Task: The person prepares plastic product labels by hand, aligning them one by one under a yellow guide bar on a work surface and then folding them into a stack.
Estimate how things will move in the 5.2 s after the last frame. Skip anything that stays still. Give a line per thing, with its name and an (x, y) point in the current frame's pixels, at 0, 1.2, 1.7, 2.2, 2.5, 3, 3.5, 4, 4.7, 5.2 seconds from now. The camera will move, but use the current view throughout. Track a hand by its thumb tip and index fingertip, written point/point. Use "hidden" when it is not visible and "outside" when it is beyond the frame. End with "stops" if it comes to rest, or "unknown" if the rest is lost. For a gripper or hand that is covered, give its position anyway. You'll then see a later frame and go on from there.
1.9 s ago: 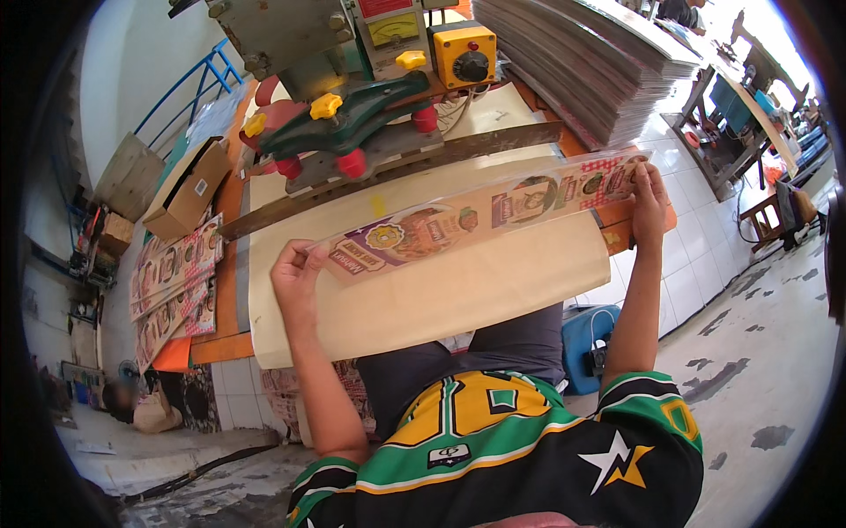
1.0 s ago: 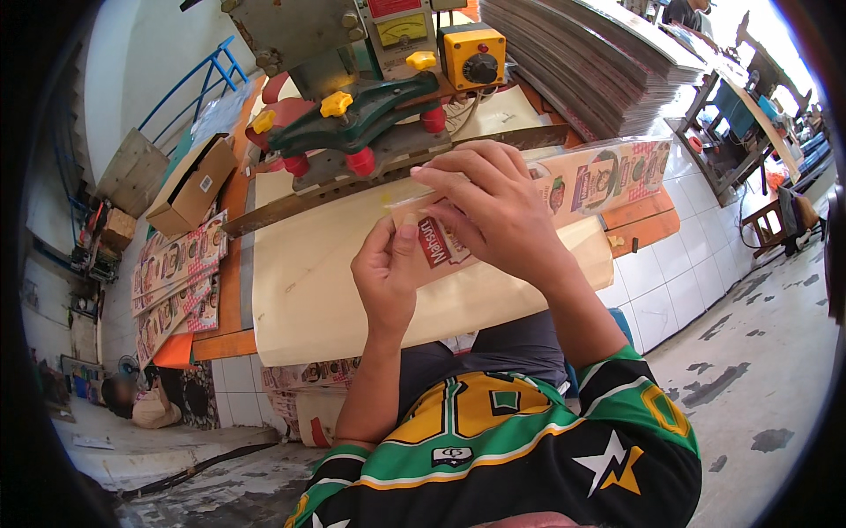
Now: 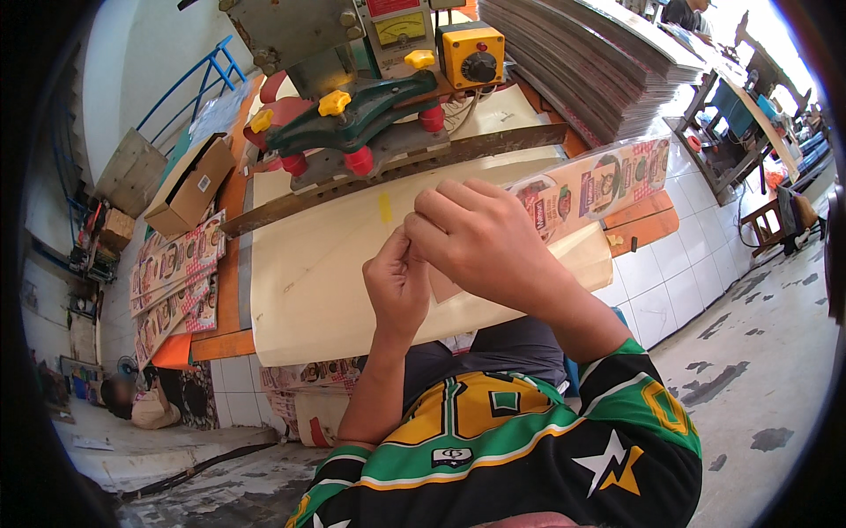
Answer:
long printed plastic label: (566, 198) (568, 199) (562, 200) (561, 204) (546, 208) (483, 233) (480, 246) (442, 265) (378, 262) (307, 273)
left hand: (421, 235)/(427, 233) (423, 234)/(433, 234) (421, 244)/(434, 240) (419, 247)/(429, 242) (384, 250)/(396, 245) (286, 274)/(309, 279) (290, 278)/(316, 277) (257, 319)/(278, 313) (204, 317)/(201, 309) (241, 295)/(219, 286)
right hand: (432, 244)/(430, 232) (425, 241)/(428, 224) (423, 236)/(427, 226) (422, 233)/(426, 229) (424, 242)/(425, 228) (478, 213)/(487, 205) (475, 220)/(487, 221) (528, 240)/(544, 232) (526, 209)/(523, 209) (470, 230)/(461, 223)

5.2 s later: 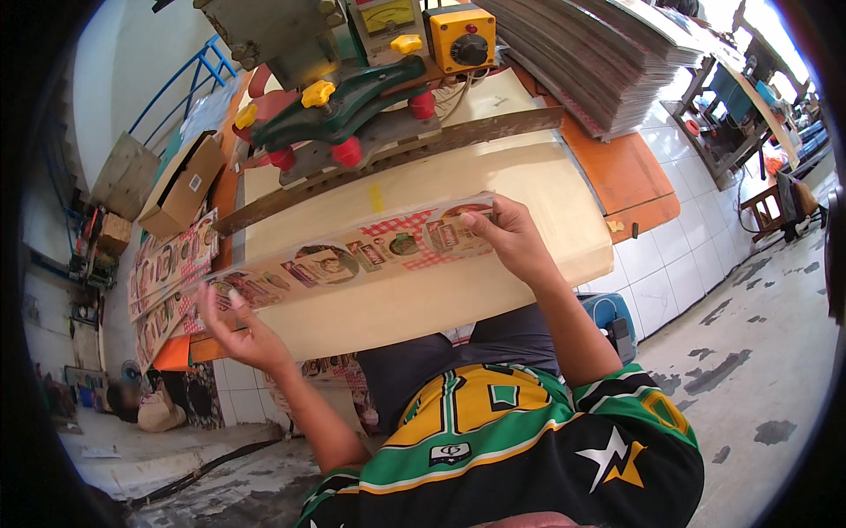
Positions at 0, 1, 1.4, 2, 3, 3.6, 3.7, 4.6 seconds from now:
left hand: (233, 295)/(211, 287) (455, 250)/(451, 238) (460, 245)/(455, 236) (456, 250)/(463, 236) (466, 247)/(453, 239) (477, 246)/(454, 243) stops
right hand: (464, 218)/(454, 211) (442, 259)/(433, 255) (444, 260)/(433, 253) (443, 259)/(435, 256) (444, 255)/(430, 251) (444, 259)/(434, 254) stops

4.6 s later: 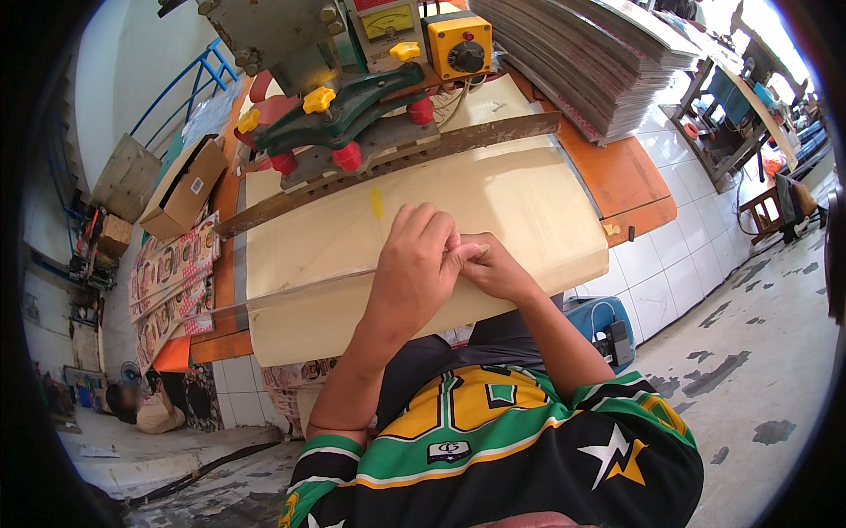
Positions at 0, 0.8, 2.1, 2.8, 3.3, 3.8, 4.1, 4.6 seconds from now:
long printed plastic label: (300, 286) (300, 286) (298, 281) (299, 280) (298, 278) (295, 281) (369, 274) (499, 208)
left hand: (473, 249)/(449, 245) (468, 245)/(459, 236) (467, 233)/(470, 224) (460, 226)/(459, 222) (395, 201)/(414, 213) (288, 239)/(311, 240) (157, 291)/(163, 276) (136, 336)/(139, 325)
right hand: (441, 259)/(438, 258) (441, 259)/(433, 256) (446, 257)/(437, 254) (442, 253)/(435, 251) (438, 255)/(431, 247) (437, 267)/(433, 258) (516, 248)/(512, 243) (646, 196)/(638, 190)

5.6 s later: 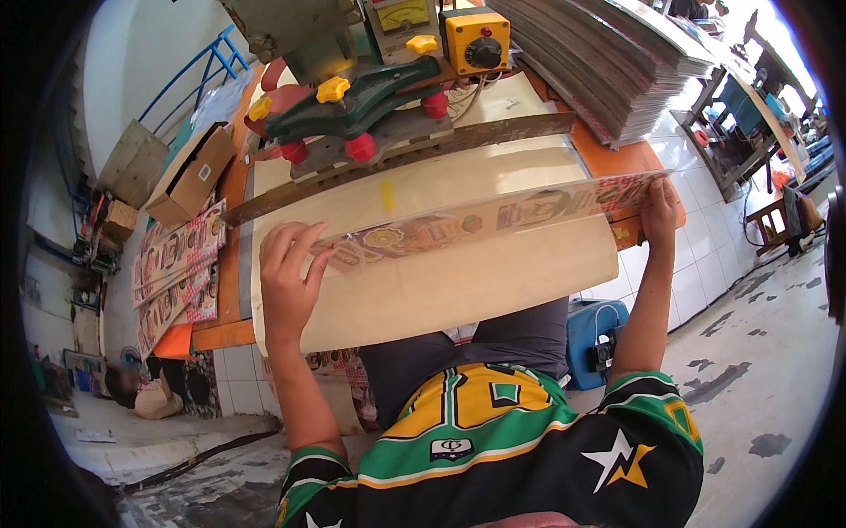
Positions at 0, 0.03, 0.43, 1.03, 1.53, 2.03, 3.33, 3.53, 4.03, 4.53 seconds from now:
long printed plastic label: (489, 219) (490, 217) (491, 222) (486, 228) (488, 231) (494, 232) (490, 233) (496, 232) (457, 242) (432, 246)
left hand: (327, 256)/(320, 227) (330, 255)/(325, 231) (351, 254)/(346, 246) (281, 238)/(305, 243) (234, 262)/(231, 263) (186, 367)/(196, 353) (359, 396)/(365, 397) (359, 400)/(365, 401) (361, 410)/(367, 410) (359, 396)/(365, 398)
right hand: (657, 179)/(641, 172) (657, 179)/(641, 173) (656, 181)/(643, 175) (652, 181)/(639, 177) (655, 182)/(642, 179) (654, 175)/(642, 180) (655, 177)/(640, 174) (657, 179)/(642, 173) (606, 189)/(604, 178) (596, 180)/(603, 172)

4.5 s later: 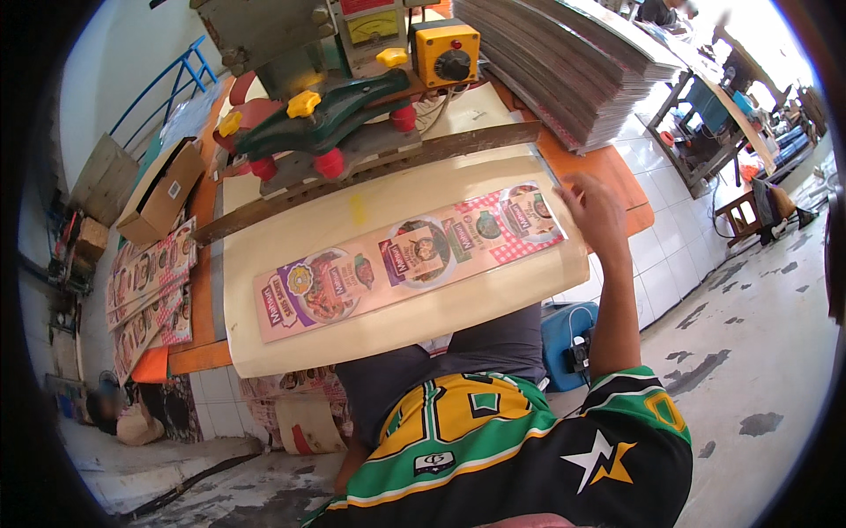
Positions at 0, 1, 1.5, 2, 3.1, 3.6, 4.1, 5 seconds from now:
left hand: (338, 413)/(344, 414) (337, 404)/(344, 405) (338, 403)/(345, 405) (337, 403)/(344, 404) (337, 403)/(345, 404) (312, 382)/(318, 379) (222, 398)/(222, 396) (267, 307)/(245, 289)
right hand: (563, 186)/(570, 178) (639, 48)/(648, 49) (640, 47)/(648, 48) (643, 51)/(649, 48) (634, 43)/(635, 36) (637, 39)/(643, 45) (631, 42)/(624, 24) (640, 30)/(623, 4)

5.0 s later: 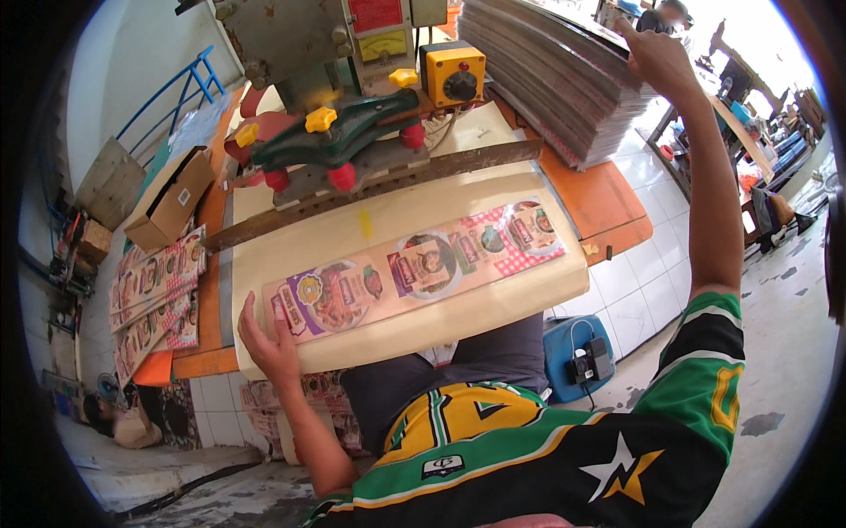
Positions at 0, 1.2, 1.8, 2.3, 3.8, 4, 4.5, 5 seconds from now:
long printed plastic label: (579, 16) (620, 39) (623, 41) (675, 29) (396, 260) (393, 266) (406, 286) (403, 301)
left hand: (276, 315)/(254, 297) (277, 317)/(271, 304) (277, 319)/(272, 304) (278, 319)/(274, 304) (217, 318)/(213, 317) (225, 321)/(224, 321) (219, 322)/(223, 311) (219, 327)/(229, 326)
right hand: (636, 48)/(619, 23) (724, 131)/(719, 136) (688, 109)/(677, 101) (705, 171)/(704, 154) (567, 202)/(549, 193) (550, 211)/(536, 205) (560, 203)/(541, 195) (545, 197)/(532, 199)

